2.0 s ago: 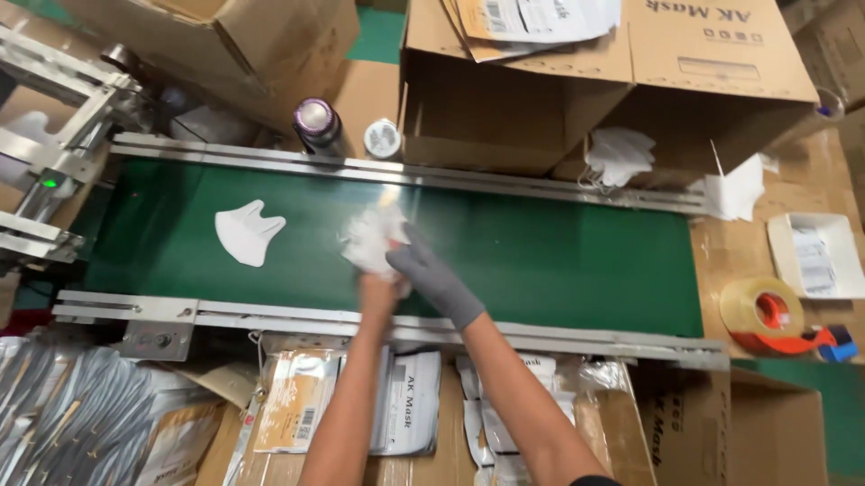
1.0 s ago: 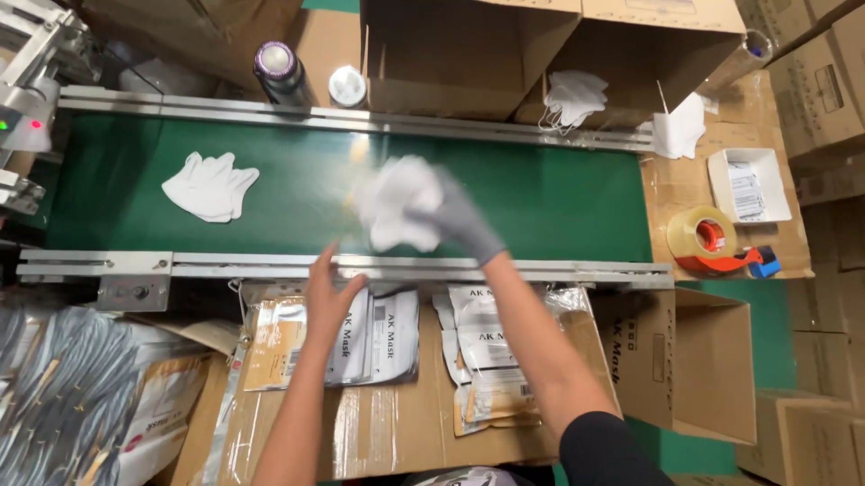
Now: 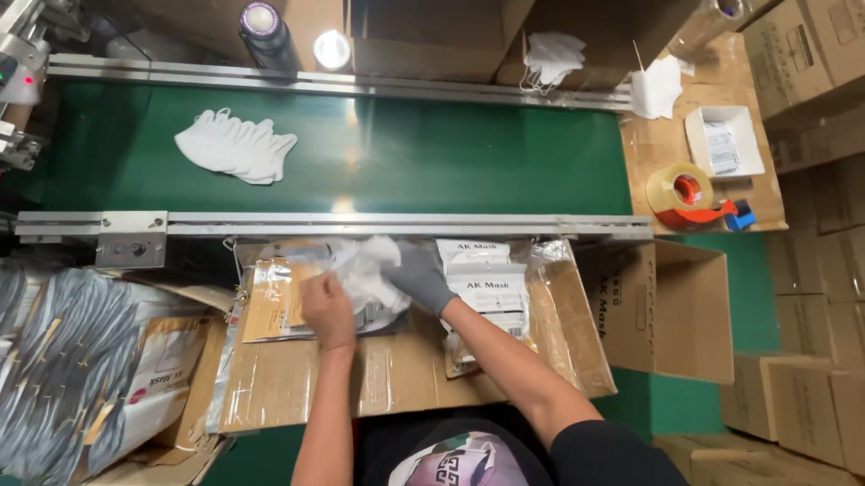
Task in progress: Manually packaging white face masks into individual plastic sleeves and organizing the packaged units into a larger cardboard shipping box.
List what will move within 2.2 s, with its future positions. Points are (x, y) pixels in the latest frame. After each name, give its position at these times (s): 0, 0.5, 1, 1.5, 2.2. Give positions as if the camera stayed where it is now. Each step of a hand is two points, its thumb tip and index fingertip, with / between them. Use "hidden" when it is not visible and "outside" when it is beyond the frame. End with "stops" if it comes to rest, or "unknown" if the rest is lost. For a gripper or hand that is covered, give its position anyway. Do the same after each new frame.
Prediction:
white and orange AK Mask sleeve: (305, 297) (351, 237) (386, 309) (408, 316) (521, 267)
left hand: (338, 282)/(337, 279) (359, 254)/(352, 243) (383, 275)/(375, 261) (381, 263)/(378, 263) (444, 271)/(427, 245)
right hand: (379, 268)/(380, 258) (397, 249)/(391, 238) (409, 278)/(401, 273) (406, 279)/(409, 275) (517, 264)/(513, 246)

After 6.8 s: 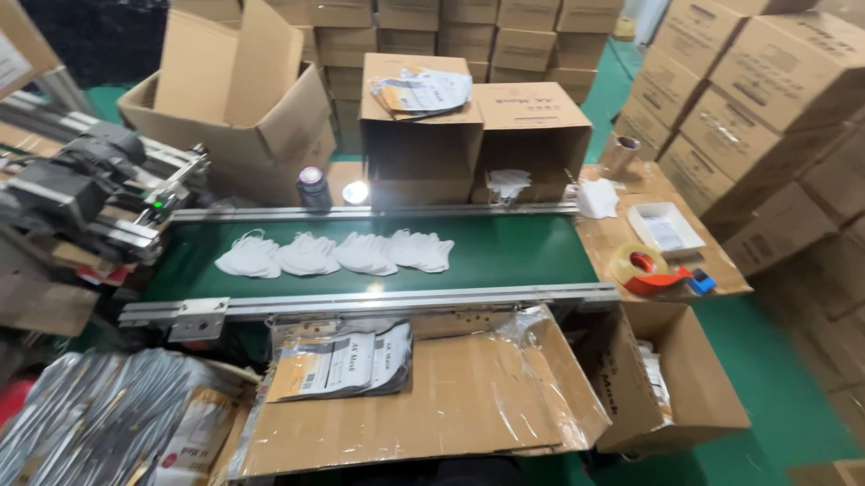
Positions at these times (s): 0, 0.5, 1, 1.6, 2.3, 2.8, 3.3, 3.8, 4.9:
stack of white face masks: (419, 251) (419, 251) (419, 251) (419, 251) (478, 247) (464, 248) (390, 273) (393, 272) (383, 351)
white and orange AK Mask sleeve: (322, 369) (322, 369) (322, 369) (322, 369) (322, 369) (322, 369) (322, 369) (322, 369) (329, 407)

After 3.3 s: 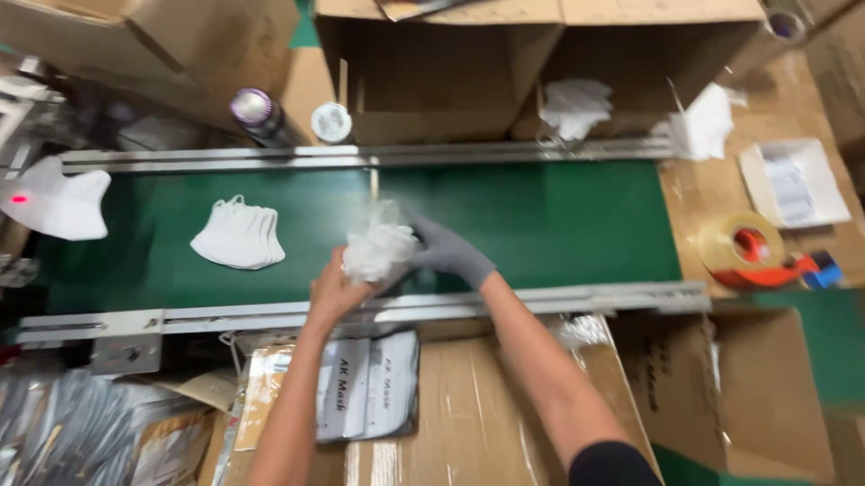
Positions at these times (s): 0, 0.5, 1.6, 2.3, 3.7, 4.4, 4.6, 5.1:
stack of white face masks: (378, 251) (382, 261) (374, 397) (397, 477) hidden hidden hidden hidden
white and orange AK Mask sleeve: (304, 394) (304, 394) (313, 404) (343, 433) outside (445, 383) (488, 378) (490, 393)
stack of white face masks: (239, 235) (239, 235) (239, 235) (239, 235) (239, 235) (239, 235) (239, 235) (413, 245)
left hand: (371, 271)/(353, 248) (384, 274)/(328, 235) (365, 375)/(359, 357) (398, 401)/(387, 395) (404, 436)/(399, 433) (349, 357)/(349, 348) (316, 351)/(316, 343) (360, 274)/(349, 255)
right hand: (401, 246)/(406, 198) (397, 284)/(401, 235) (404, 350)/(394, 332) (407, 373)/(406, 351) (411, 427)/(425, 422) (471, 371)/(472, 345) (507, 364)/(521, 349) (405, 239)/(431, 225)

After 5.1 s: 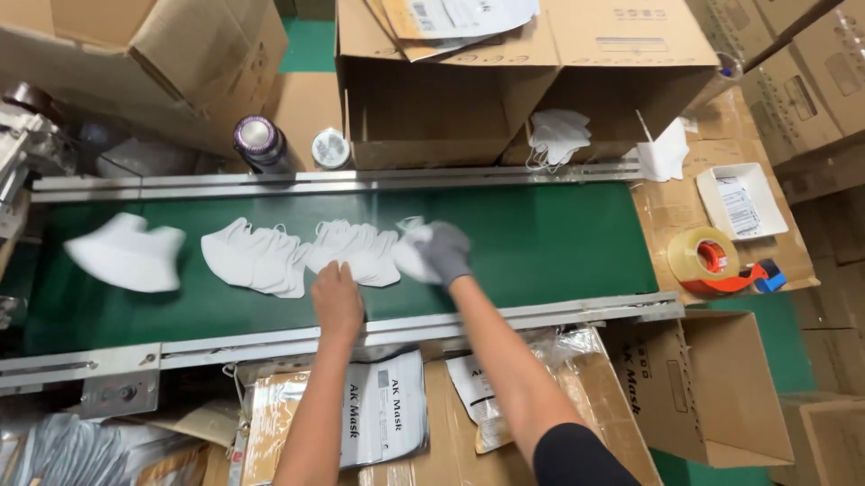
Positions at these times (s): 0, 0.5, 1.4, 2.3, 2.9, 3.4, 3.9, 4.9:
stack of white face masks: (419, 252) (367, 220) (383, 326) (368, 264) (332, 314) (335, 346) (369, 401) outside
white and orange AK Mask sleeve: (314, 421) (314, 421) (314, 421) (314, 421) (314, 421) (314, 421) (310, 433) (374, 337)
left hand: (357, 285)/(346, 266) (373, 284)/(355, 261) (375, 296)/(331, 275) (235, 265)/(209, 270) (344, 313)/(326, 286) (357, 323)/(342, 292) (357, 408)/(345, 405) (398, 396)/(385, 384)
right hand: (399, 249)/(422, 236) (396, 236)/(399, 225) (416, 283)/(425, 257) (434, 273)/(444, 250) (356, 306)/(350, 264) (361, 322)/(355, 280) (398, 320)/(402, 297) (410, 367)/(415, 361)

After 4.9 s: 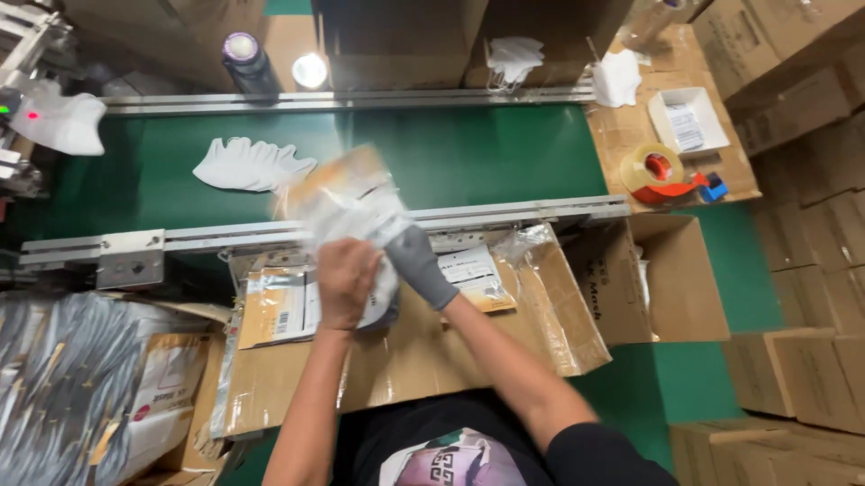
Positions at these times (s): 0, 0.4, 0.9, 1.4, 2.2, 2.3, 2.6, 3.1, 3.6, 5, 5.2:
white and orange AK Mask sleeve: (346, 209) (365, 233) (354, 286) (373, 297) (469, 304) stops
stack of white face masks: (251, 165) (251, 165) (251, 165) (251, 165) (251, 165) (251, 165) (251, 165) (290, 132) (307, 118) (383, 155) (381, 142)
left hand: (364, 250)/(354, 240) (355, 256)/(348, 248) (340, 250)/(332, 255) (352, 242)/(345, 245) (374, 237)/(367, 229) (382, 241)/(375, 228) (376, 247)/(367, 225) (279, 176)/(257, 167) (291, 180)/(291, 174) (359, 184)/(336, 176) (280, 154)/(253, 150)
right hand: (380, 250)/(386, 250) (383, 245)/(382, 239) (374, 273)/(382, 252) (384, 289)/(381, 285) (470, 268)/(484, 246) (447, 246)/(458, 232) (435, 215)/(443, 213) (315, 155)/(334, 157) (329, 167)/(358, 147) (405, 193)/(410, 180) (406, 187)/(410, 175)

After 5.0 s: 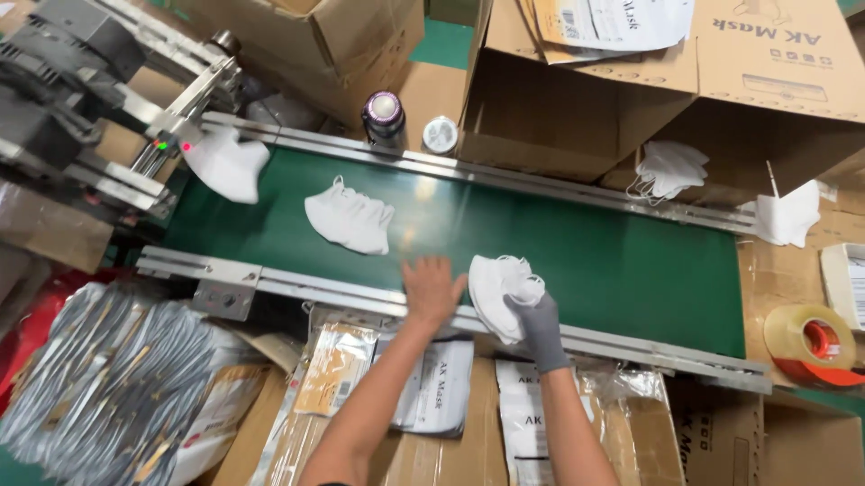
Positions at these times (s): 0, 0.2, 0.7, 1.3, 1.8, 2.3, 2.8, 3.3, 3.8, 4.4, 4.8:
stack of white face masks: (504, 296) (507, 281) (514, 290) (537, 349) (538, 347) (539, 350) (540, 310) (455, 271) (467, 287) (533, 282) (663, 227)
left hand: (462, 277)/(440, 260) (392, 225)/(369, 214) (447, 324)/(420, 283) (423, 318)/(426, 276) (423, 327)/(426, 277) (434, 328)/(426, 281) (398, 231)/(371, 217) (427, 287)/(412, 252) (445, 293)/(408, 247) (462, 268)/(454, 251) (537, 244)/(530, 236)
right hand: (506, 297)/(515, 281) (510, 293)/(518, 278) (511, 293)/(516, 270) (529, 307)/(533, 292) (528, 300)/(535, 288) (531, 310)/(536, 296) (538, 316)/(540, 302) (459, 278)/(461, 248) (458, 295)/(469, 263) (521, 298)/(542, 252) (697, 205)/(701, 206)

